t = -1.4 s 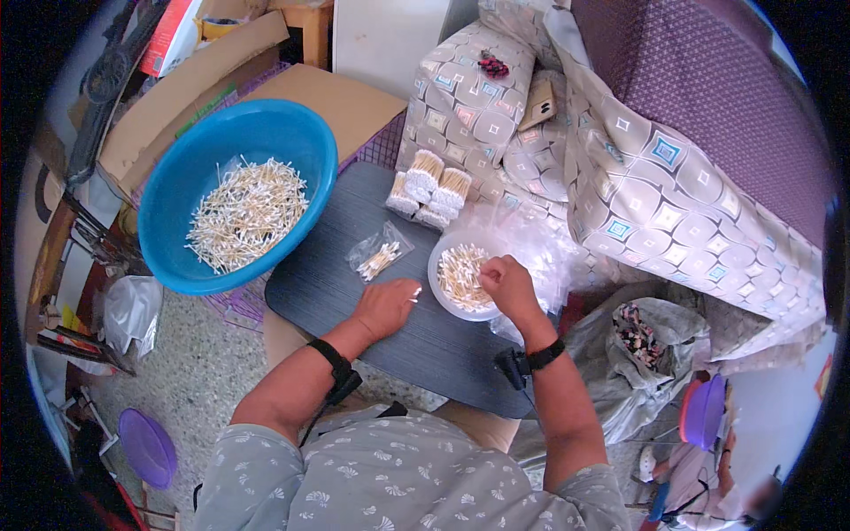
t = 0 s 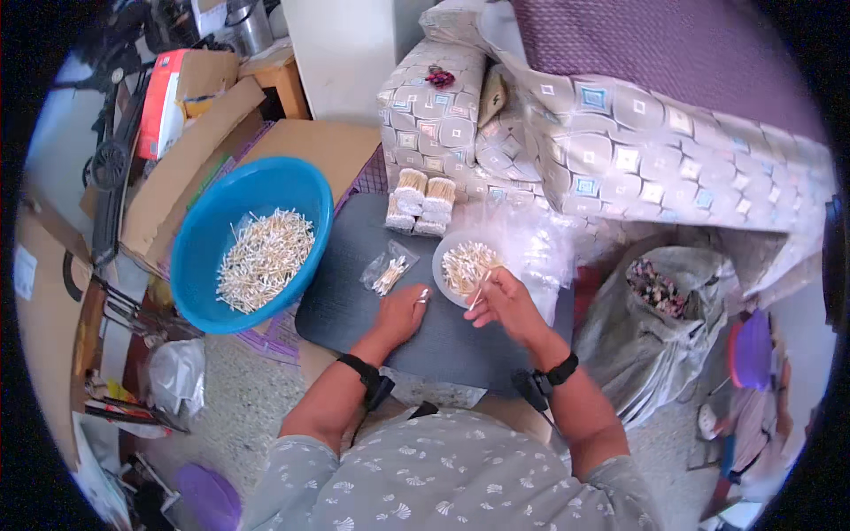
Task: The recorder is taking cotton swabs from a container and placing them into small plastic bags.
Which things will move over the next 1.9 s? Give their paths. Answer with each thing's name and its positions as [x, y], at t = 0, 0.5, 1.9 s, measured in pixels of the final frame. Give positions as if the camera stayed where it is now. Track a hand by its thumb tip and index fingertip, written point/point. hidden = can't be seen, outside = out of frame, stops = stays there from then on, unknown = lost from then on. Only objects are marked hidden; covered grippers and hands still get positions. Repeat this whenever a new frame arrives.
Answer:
small bunch of cotton swabs: [422, 297] [440, 302] [456, 325]
single cotton swab: [479, 291] [460, 327] [491, 321]
left hand: [423, 299]/[425, 292] [455, 300]/[467, 309] [478, 336]/[477, 336]
right hand: [485, 281]/[482, 285] [461, 334]/[460, 334] [486, 332]/[488, 331]

